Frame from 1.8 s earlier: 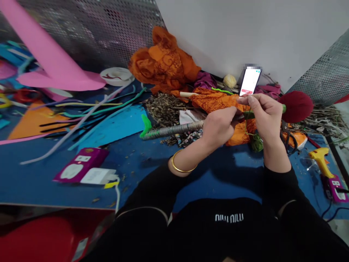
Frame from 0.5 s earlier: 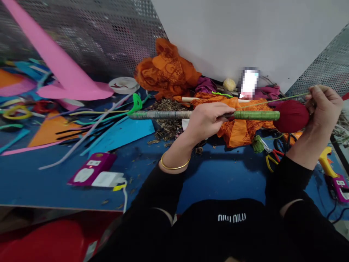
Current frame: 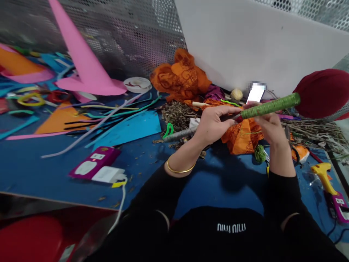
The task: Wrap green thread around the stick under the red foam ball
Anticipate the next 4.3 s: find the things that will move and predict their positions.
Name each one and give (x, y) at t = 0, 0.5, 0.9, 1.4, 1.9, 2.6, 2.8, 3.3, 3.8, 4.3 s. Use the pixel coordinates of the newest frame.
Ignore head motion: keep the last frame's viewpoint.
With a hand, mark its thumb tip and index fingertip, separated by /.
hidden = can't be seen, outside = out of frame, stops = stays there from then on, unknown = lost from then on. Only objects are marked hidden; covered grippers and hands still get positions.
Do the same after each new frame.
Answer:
thread-wrapped stick with red foam ball: (243, 115) (238, 109) (237, 107) (240, 110) (240, 114) (237, 123) (237, 125) (236, 126) (230, 117) (241, 118)
left hand: (237, 121)/(244, 111) (232, 115)/(238, 103) (234, 113)/(236, 105) (236, 118)/(238, 109) (236, 119)/(237, 114) (237, 126)/(241, 121) (238, 127)/(243, 123) (241, 128)/(247, 124) (229, 121)/(238, 114) (237, 124)/(240, 116)
right hand: (251, 116)/(245, 109) (243, 118)/(243, 128) (251, 121)/(246, 129) (258, 114)/(254, 129) (259, 122)/(248, 133) (265, 114)/(255, 120) (262, 110)/(254, 117) (253, 110)/(248, 118) (321, 104)/(316, 113) (278, 108)/(279, 114)

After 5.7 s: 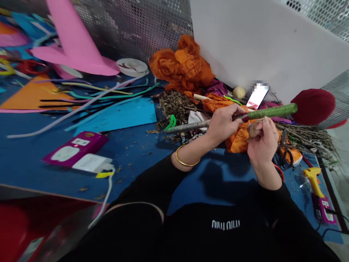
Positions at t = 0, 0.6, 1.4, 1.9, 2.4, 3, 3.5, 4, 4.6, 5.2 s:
thread-wrapped stick with red foam ball: (245, 116) (241, 120) (236, 126) (230, 117) (242, 115) (244, 112) (245, 119) (247, 123) (246, 128) (241, 130)
green thread bundle: hidden (258, 155) (263, 155) (260, 154) hidden hidden hidden hidden (266, 154) (263, 155)
right hand: (265, 115)/(259, 129) (263, 112)/(251, 118) (263, 110)/(257, 116) (307, 111)/(306, 117) unknown

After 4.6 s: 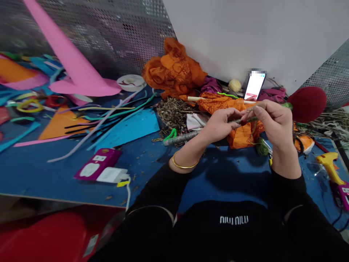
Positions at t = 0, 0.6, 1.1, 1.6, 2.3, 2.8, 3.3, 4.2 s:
thread-wrapped stick with red foam ball: (243, 121) (239, 124) (235, 122) (223, 112) (233, 98) (235, 96) (240, 107) (247, 107)
green thread bundle: (262, 147) (263, 147) (263, 147) (266, 141) (270, 140) hidden hidden hidden
left hand: (240, 126)/(242, 122) (238, 126)/(245, 122) (238, 123)/(246, 120) (223, 113)/(234, 109) (229, 111)/(232, 100) (234, 110)/(233, 101) (238, 117)/(239, 110) (247, 114)/(242, 113)
right hand: (254, 105)/(248, 119) (251, 98)/(246, 107) (254, 100)/(252, 108) (319, 93)/(318, 89) (274, 94)/(269, 93) (253, 108)/(246, 117) (256, 97)/(256, 113) (250, 99)/(251, 107)

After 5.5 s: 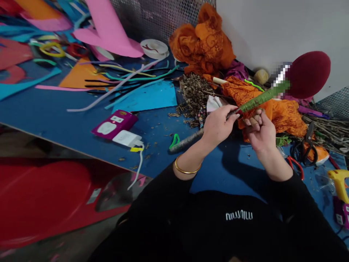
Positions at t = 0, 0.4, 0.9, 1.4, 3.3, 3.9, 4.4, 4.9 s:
thread-wrapped stick with red foam ball: (243, 108) (245, 115) (241, 125) (238, 128) (245, 112) (243, 107) (245, 113) (242, 117)
green thread bundle: (282, 141) hidden hidden hidden hidden (282, 149) hidden hidden
left hand: (235, 115)/(238, 109) (243, 119)/(243, 115) (243, 127)/(243, 122) (242, 130)/(241, 128) (240, 117)/(244, 109) (237, 113)/(241, 106) (240, 118)/(244, 112) (243, 119)/(242, 115)
right hand: (261, 108)/(259, 113) (257, 108)/(253, 120) (268, 100)/(260, 107) (259, 99)/(258, 105) unknown

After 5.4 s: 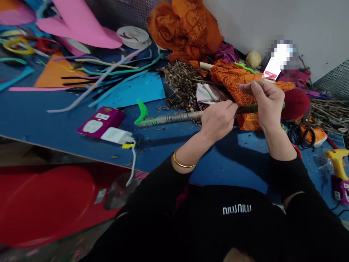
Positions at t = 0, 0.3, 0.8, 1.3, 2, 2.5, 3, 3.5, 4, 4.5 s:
thread-wrapped stick with red foam ball: (232, 111) (233, 109) (229, 114) (228, 114) (228, 103) (235, 97) (230, 88) (238, 96) (234, 97) (229, 108)
left hand: (233, 112)/(237, 109) (233, 111)/(237, 106) (235, 115)/(236, 115) (238, 115)/(243, 111) (229, 106)/(236, 99) (229, 103)/(236, 93) (223, 94)/(228, 83) (232, 100)/(236, 91) (231, 100)/(232, 95) (231, 109)/(234, 104)
right hand: (254, 77)/(238, 83) (259, 78)/(242, 87) (251, 79)/(238, 87) (246, 81)/(241, 93) (328, 79)/(331, 80) (270, 89)/(266, 88) (236, 104)/(237, 113) (253, 86)/(248, 106) (248, 90)/(239, 106) (245, 86)/(233, 93)

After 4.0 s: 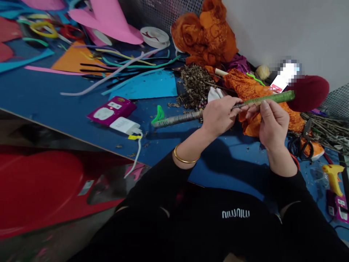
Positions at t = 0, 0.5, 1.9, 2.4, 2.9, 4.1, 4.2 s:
thread-wrapped stick with red foam ball: (243, 105) (236, 114) (233, 109) (241, 110) (243, 103) (245, 106) (245, 106)
green thread bundle: hidden hidden (279, 135) (319, 139) (273, 133) (249, 145) (249, 146)
left hand: (241, 107)/(241, 103) (239, 115)/(242, 111) (237, 112)/(242, 106) (236, 113)/(244, 107) (239, 107)/(243, 99) (239, 110)/(244, 103) (240, 110)/(244, 105)
right hand: (262, 100)/(250, 113) (259, 96)/(246, 101) (302, 102)/(302, 101) (315, 95)/(309, 90) (283, 100)/(283, 93) (265, 103)/(255, 122) (264, 104)/(254, 123)

